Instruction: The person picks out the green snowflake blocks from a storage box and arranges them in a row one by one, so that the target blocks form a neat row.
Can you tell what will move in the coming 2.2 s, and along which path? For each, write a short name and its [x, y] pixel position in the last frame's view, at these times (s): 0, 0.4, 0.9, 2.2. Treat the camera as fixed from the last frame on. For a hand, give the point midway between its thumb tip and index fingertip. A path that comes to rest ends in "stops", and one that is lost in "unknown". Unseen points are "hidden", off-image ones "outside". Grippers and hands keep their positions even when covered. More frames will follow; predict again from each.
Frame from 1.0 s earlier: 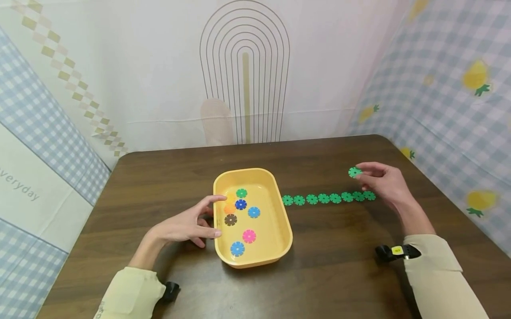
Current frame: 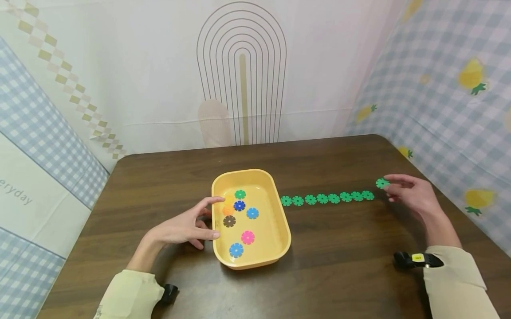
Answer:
green snowflake block: [382, 183] [384, 187] [382, 193] [378, 194]

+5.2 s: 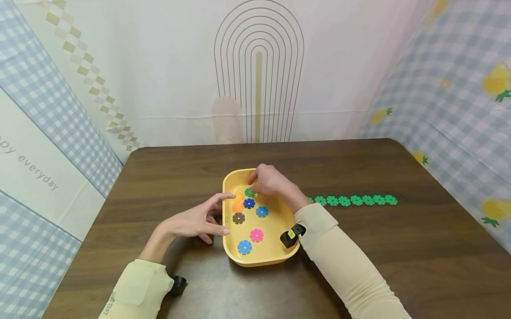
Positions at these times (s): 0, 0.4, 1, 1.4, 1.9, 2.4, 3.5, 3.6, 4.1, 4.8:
green snowflake block: [249, 192] [248, 193] [248, 193] [248, 194] [248, 195] [247, 196] [244, 186] [244, 185] [249, 177] [265, 167]
right hand: [251, 188] [253, 191] [253, 193] [252, 193] [251, 196] [250, 196] [245, 186] [245, 185] [250, 177] [265, 168]

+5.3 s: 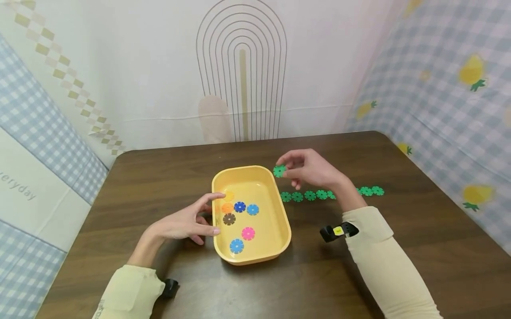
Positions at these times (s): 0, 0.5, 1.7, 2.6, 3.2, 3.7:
green snowflake block: [279, 171] [305, 179] [357, 180] [387, 182] [392, 188] [390, 188]
right hand: [282, 171] [307, 179] [361, 180] [388, 181] [394, 187] [393, 188]

